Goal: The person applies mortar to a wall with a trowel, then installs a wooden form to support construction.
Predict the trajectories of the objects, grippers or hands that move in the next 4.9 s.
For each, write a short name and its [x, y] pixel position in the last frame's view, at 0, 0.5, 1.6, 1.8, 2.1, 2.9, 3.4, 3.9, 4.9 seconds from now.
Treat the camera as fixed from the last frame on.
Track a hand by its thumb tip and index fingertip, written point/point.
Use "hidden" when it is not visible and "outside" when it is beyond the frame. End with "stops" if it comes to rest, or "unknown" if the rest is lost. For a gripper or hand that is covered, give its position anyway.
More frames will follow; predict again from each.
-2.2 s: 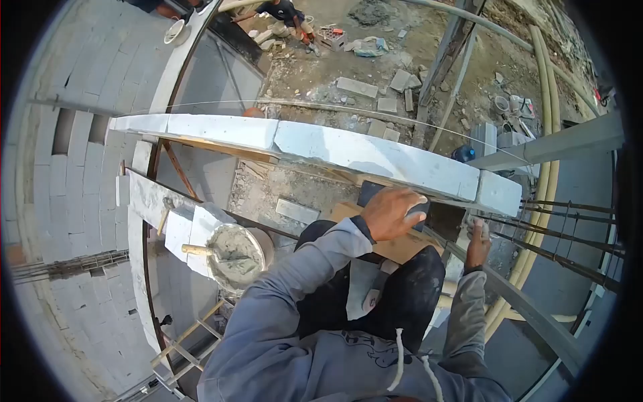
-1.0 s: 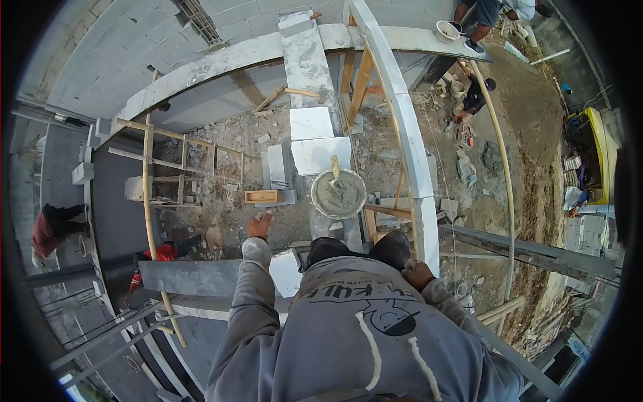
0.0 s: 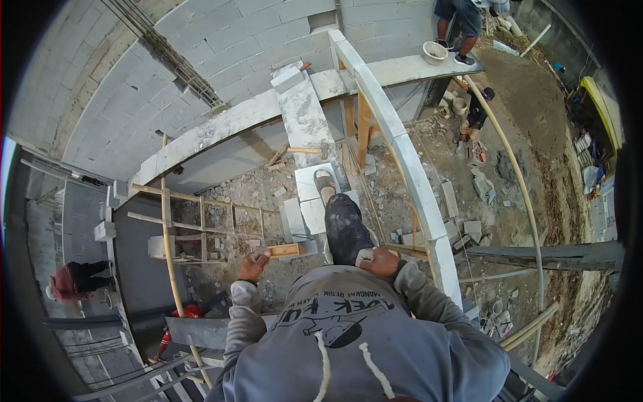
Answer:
left hand: [268, 255]/[266, 254] [240, 111]/[243, 117] [261, 30]/[262, 34] [276, 21]/[277, 25] [300, 24]/[299, 30] [336, 25]/[338, 29] [335, 27]/[337, 30] [333, 27]/[335, 29] [331, 22]/[333, 23]
right hand: [360, 264]/[360, 264] [338, 156]/[341, 164] [311, 34]/[314, 38] [306, 21]/[306, 25] [328, 29]/[328, 32] [345, 29]/[345, 33] [344, 31]/[344, 33] [344, 29]/[345, 32] [343, 23]/[341, 24]

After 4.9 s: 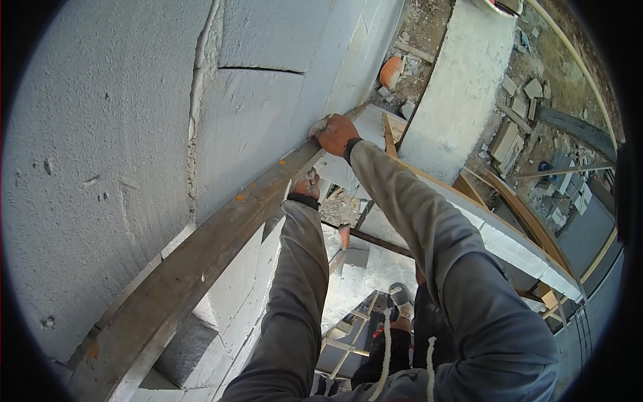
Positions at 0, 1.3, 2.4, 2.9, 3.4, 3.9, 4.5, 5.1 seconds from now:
left hand: [286, 162]/[296, 160] [302, 174]/[294, 161] [283, 169]/[286, 161] [317, 166]/[306, 170] [317, 164]/[302, 170] [309, 165]/[293, 163] [294, 163]/[279, 160] [328, 158]/[296, 163]
right hand: [318, 135]/[312, 134] [313, 141]/[302, 140] [316, 152]/[316, 141] [315, 147]/[320, 144] [317, 157]/[316, 143] [318, 160]/[316, 144] [322, 186]/[329, 166] [429, 245]/[437, 218]

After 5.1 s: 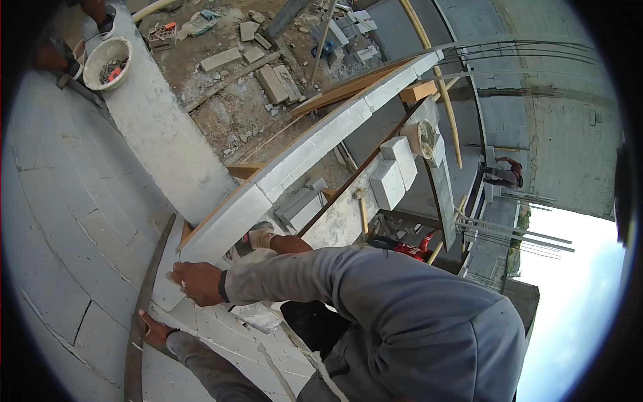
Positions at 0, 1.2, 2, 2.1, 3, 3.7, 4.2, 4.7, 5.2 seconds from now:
left hand: [141, 308]/[147, 323] [312, 339]/[301, 336] [391, 306]/[381, 307] [398, 308]/[389, 310] [409, 251]/[397, 251] [417, 227]/[410, 227] [446, 164]/[439, 164] [481, 117]/[476, 116] [474, 113]/[470, 113]
right hand: [188, 289]/[173, 275] [421, 281]/[416, 276] [441, 227]/[436, 223] [441, 223]/[435, 218] [467, 255]/[460, 251] [497, 259]/[494, 259] [500, 213]/[498, 215] [510, 196]/[507, 200] [493, 166]/[489, 167]

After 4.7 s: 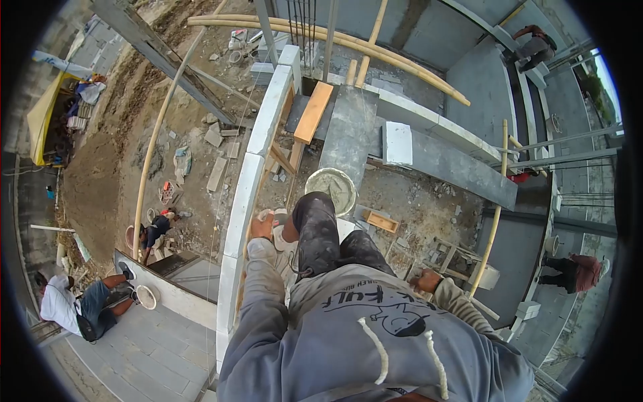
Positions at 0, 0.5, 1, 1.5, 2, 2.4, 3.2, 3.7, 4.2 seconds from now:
left hand: [271, 212]/[270, 213] [307, 158]/[306, 161] [346, 99]/[340, 99] [361, 100]/[360, 105] [360, 208]/[365, 213] [360, 209]/[354, 207] stops
right hand: [406, 282]/[408, 285] [402, 200]/[402, 198] [402, 91]/[400, 94] [372, 55]/[374, 56] [295, 144]/[290, 146] [322, 208]/[320, 219] [321, 177]/[318, 180] [327, 168]/[321, 172] [338, 176]/[336, 174]

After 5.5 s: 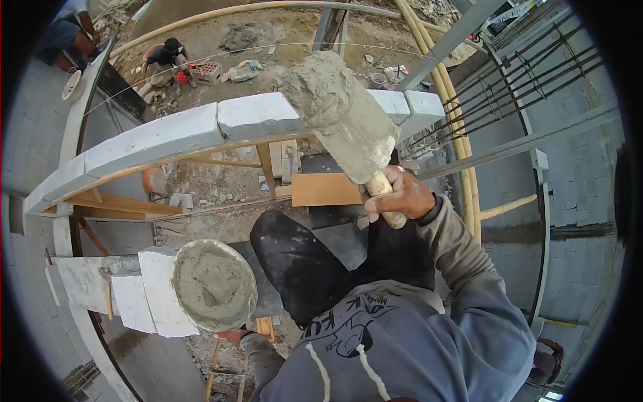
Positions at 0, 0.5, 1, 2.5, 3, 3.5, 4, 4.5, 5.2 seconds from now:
mortar trowel with wooden handle: [360, 146] [419, 121] [413, 121] [389, 114] [360, 116] [319, 120] [278, 126] [254, 152] [266, 140]
right hand: [370, 206]/[360, 186] [424, 148]/[426, 148] [427, 141]/[433, 138] [401, 139]/[403, 128] [374, 140]/[377, 130] [333, 144]/[338, 132] [290, 149]/[294, 139] [277, 175]/[278, 157] [298, 151]/[296, 139]

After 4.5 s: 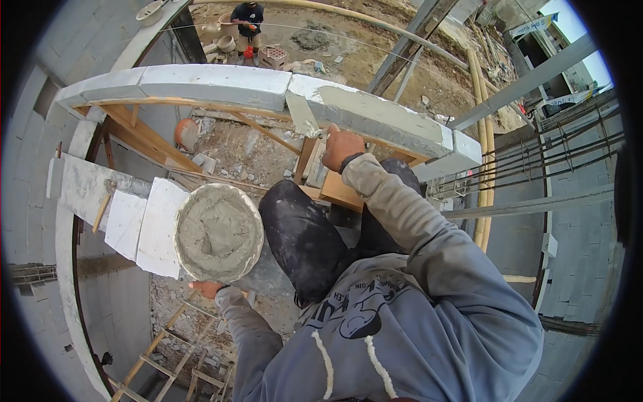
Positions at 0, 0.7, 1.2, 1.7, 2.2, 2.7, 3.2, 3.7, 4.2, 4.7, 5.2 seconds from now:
mortar trowel with wooden handle: [311, 127] [324, 121] [438, 147] [423, 129] [353, 110] [272, 171] [224, 238] [233, 246] stops
rectangular wooden box form: [347, 193] [347, 193] [347, 193] [347, 193] [347, 193] [347, 193] [347, 193] [374, 195] [384, 178] [382, 135] [291, 171]
left hand: [187, 281]/[202, 282] [185, 283]/[201, 287] [185, 280]/[202, 284] [185, 281]/[201, 286] [184, 283]/[198, 291] [186, 282]/[204, 285] [186, 283]/[202, 281] [183, 284]/[190, 297] [299, 152]/[276, 144] [291, 161]/[288, 161] [265, 158]/[285, 138]
right hand: [329, 150]/[336, 135] [354, 138]/[355, 127] [447, 167]/[456, 155] [440, 147]/[441, 136] [377, 121]/[376, 114] [315, 178]/[306, 154] [242, 251]/[247, 241] [387, 207]/[390, 187] [401, 187]/[396, 162] [415, 161]/[412, 119] [346, 231]/[348, 197]

